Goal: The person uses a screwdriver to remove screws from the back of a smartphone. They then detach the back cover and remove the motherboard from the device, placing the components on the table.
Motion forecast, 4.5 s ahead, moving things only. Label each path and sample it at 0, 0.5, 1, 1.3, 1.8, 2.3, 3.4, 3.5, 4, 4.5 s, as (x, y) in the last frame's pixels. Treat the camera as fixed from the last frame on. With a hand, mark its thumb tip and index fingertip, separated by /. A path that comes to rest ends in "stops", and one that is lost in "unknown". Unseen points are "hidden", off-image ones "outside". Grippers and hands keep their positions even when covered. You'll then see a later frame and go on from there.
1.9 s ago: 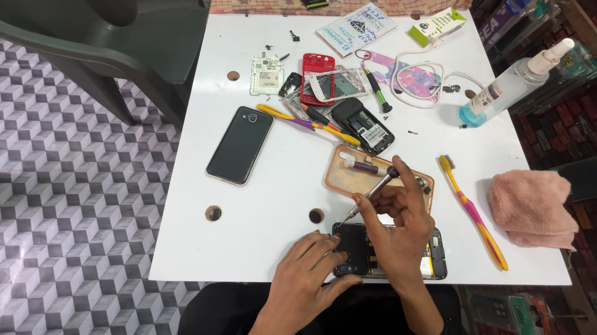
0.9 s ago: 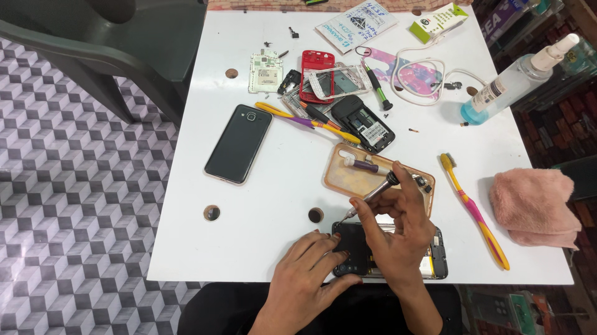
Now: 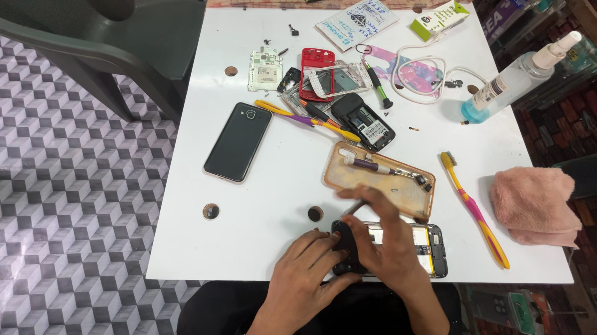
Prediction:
silver precision screwdriver: (354, 209) (345, 215) (347, 209) (347, 209) (330, 232) (361, 215) (355, 208) (351, 214) (360, 208) (496, 218)
right hand: (348, 220)/(364, 190) (338, 217)/(357, 203) (343, 218)/(365, 193) (348, 223)/(366, 199) (336, 241)/(340, 235) (358, 225)/(382, 203) (349, 223)/(374, 196) (349, 228)/(369, 202) (348, 219)/(384, 194) (484, 212)/(544, 214)

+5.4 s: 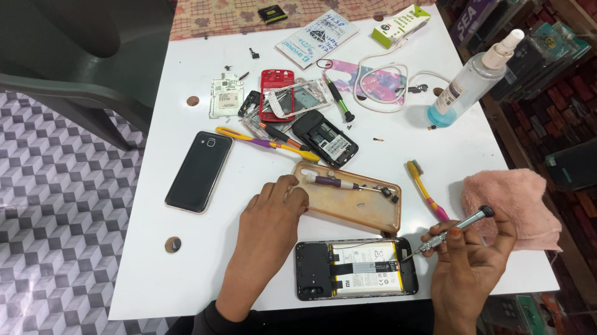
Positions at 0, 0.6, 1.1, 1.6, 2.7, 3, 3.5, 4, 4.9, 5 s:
silver precision screwdriver: (450, 233) (440, 231) (444, 232) (429, 248) (390, 235) (378, 229) (382, 233) stops
opened smartphone with exposed battery: (355, 269) (355, 269) (360, 266) (317, 268) stops
left hand: (298, 208)/(300, 203) (301, 212)/(300, 201) (379, 295)/(368, 246) (322, 298)/(323, 255) (359, 291)/(343, 240) (360, 291)/(342, 241) (363, 291)/(348, 244) stops
right hand: (455, 226)/(490, 208) (440, 226)/(472, 204) (447, 228)/(488, 214) (432, 244)/(474, 232) (377, 238)/(412, 225) (379, 238)/(394, 214) (374, 246)/(401, 220) (375, 245)/(404, 215) (378, 243)/(406, 215) (372, 245)/(406, 213)

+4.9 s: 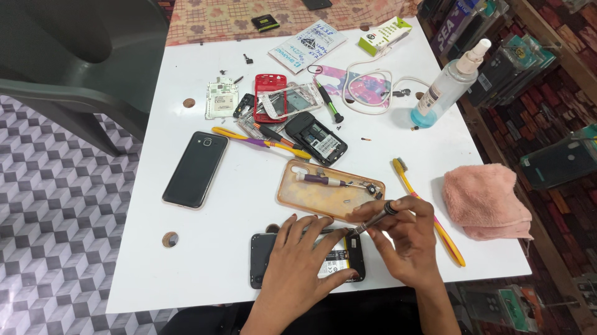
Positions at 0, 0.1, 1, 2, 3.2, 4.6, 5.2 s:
silver precision screwdriver: (372, 221) (372, 218) (371, 219) (371, 221) (393, 225) (409, 217) (398, 240)
left hand: (354, 276)/(338, 231) (355, 276)/(339, 232) (354, 273)/(342, 233) (358, 280)/(341, 229) (363, 287)/(343, 228) (304, 217)/(311, 198) (326, 247)/(327, 232)
right hand: (368, 232)/(392, 203) (361, 233)/(392, 201) (369, 231)/(394, 200) (364, 238)/(393, 205) (386, 233)/(425, 200) (401, 224)/(446, 200) (393, 247)/(427, 211)

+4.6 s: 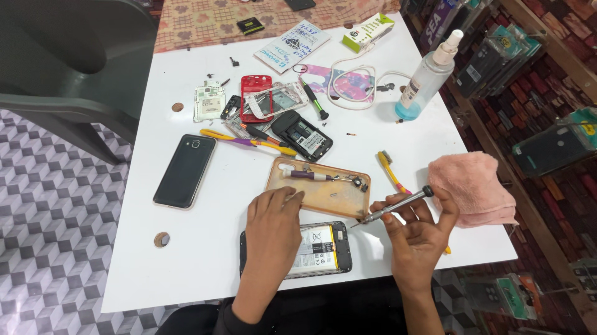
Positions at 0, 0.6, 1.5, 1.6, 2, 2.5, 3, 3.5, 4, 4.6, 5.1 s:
silver precision screwdriver: (394, 207) (384, 229) (379, 245) (377, 246) (370, 254) (359, 258) (372, 260) (371, 259) (376, 257) (368, 261) (372, 262)
left hand: (293, 212)/(299, 193) (313, 239)/(314, 224) (336, 266)/(341, 251) (336, 266)/(341, 251) (334, 269)/(340, 253) (332, 267)/(339, 251) (332, 268)/(338, 250) (332, 269)/(335, 255) (334, 270)/(341, 254) (335, 279)/(342, 258) (336, 277)/(342, 257)
right hand: (386, 213)/(429, 188) (380, 237)/(411, 200) (368, 259)/(396, 222) (365, 261)/(391, 226) (357, 271)/(378, 243) (366, 265)/(372, 248) (367, 267)/(389, 242) (367, 272)/(390, 249) (367, 267)/(397, 243) (367, 276)/(388, 252) (365, 270)/(390, 248)

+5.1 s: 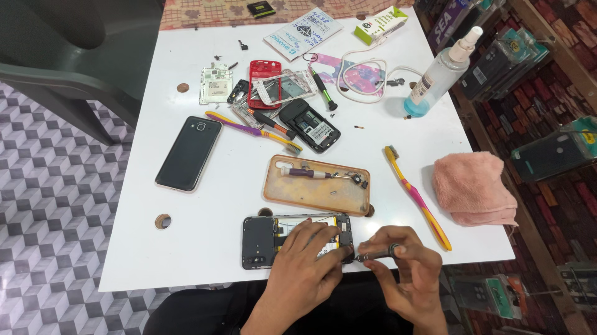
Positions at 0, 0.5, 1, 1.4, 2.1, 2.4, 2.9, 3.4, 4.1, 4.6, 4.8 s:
silver precision screwdriver: (376, 255) (376, 256) (383, 252) (391, 250) (408, 248) (410, 236) (367, 224) (386, 224) (422, 248) (373, 268) (315, 246)
opened smartphone with exposed battery: (298, 241) (298, 241) (298, 241) (298, 241) (298, 241) (298, 241) (298, 241) (297, 242) (295, 244) (304, 246) (308, 250)
small black phone speaker module: (346, 236) (346, 236) (346, 236) (346, 236) (346, 236) (346, 236) (344, 239) (363, 247) (387, 227) (383, 230) (383, 230)
left hand: (338, 268)/(346, 249) (338, 268)/(345, 250) (343, 268)/(345, 251) (356, 268)/(352, 258) (301, 200)/(304, 185) (320, 263)/(313, 219) (334, 264)/(323, 233) (334, 265)/(321, 231) (265, 268)/(248, 222) (276, 280)/(254, 226) (275, 285)/(254, 228)
right hand: (368, 263)/(396, 242) (361, 275)/(396, 249) (375, 260)/(413, 235) (381, 257)/(421, 231) (396, 251)/(450, 237) (395, 246)/(428, 225) (336, 252)/(348, 210) (374, 244)/(380, 236) (404, 254)/(411, 244) (372, 274)/(393, 247) (313, 254)/(335, 227)

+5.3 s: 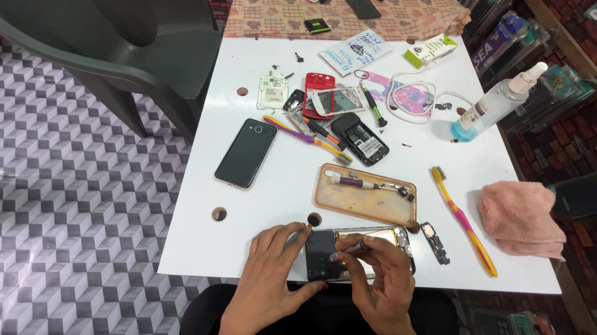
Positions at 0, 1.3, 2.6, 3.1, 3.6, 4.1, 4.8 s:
silver precision screwdriver: (349, 250) (342, 243) (338, 243) (342, 243) (340, 243) (342, 242) (354, 238)
left hand: (322, 289)/(305, 229) (325, 287)/(307, 230) (325, 282)/(311, 240) (323, 278)/(311, 238) (312, 264)/(312, 255) (314, 262)/(314, 254) (321, 264)/(321, 249)
right hand: (344, 256)/(368, 234) (347, 253)/(358, 228) (337, 255)/(350, 230) (339, 256)/(353, 229) (340, 256)/(351, 234) (342, 255)/(355, 234) (350, 247)/(375, 218)

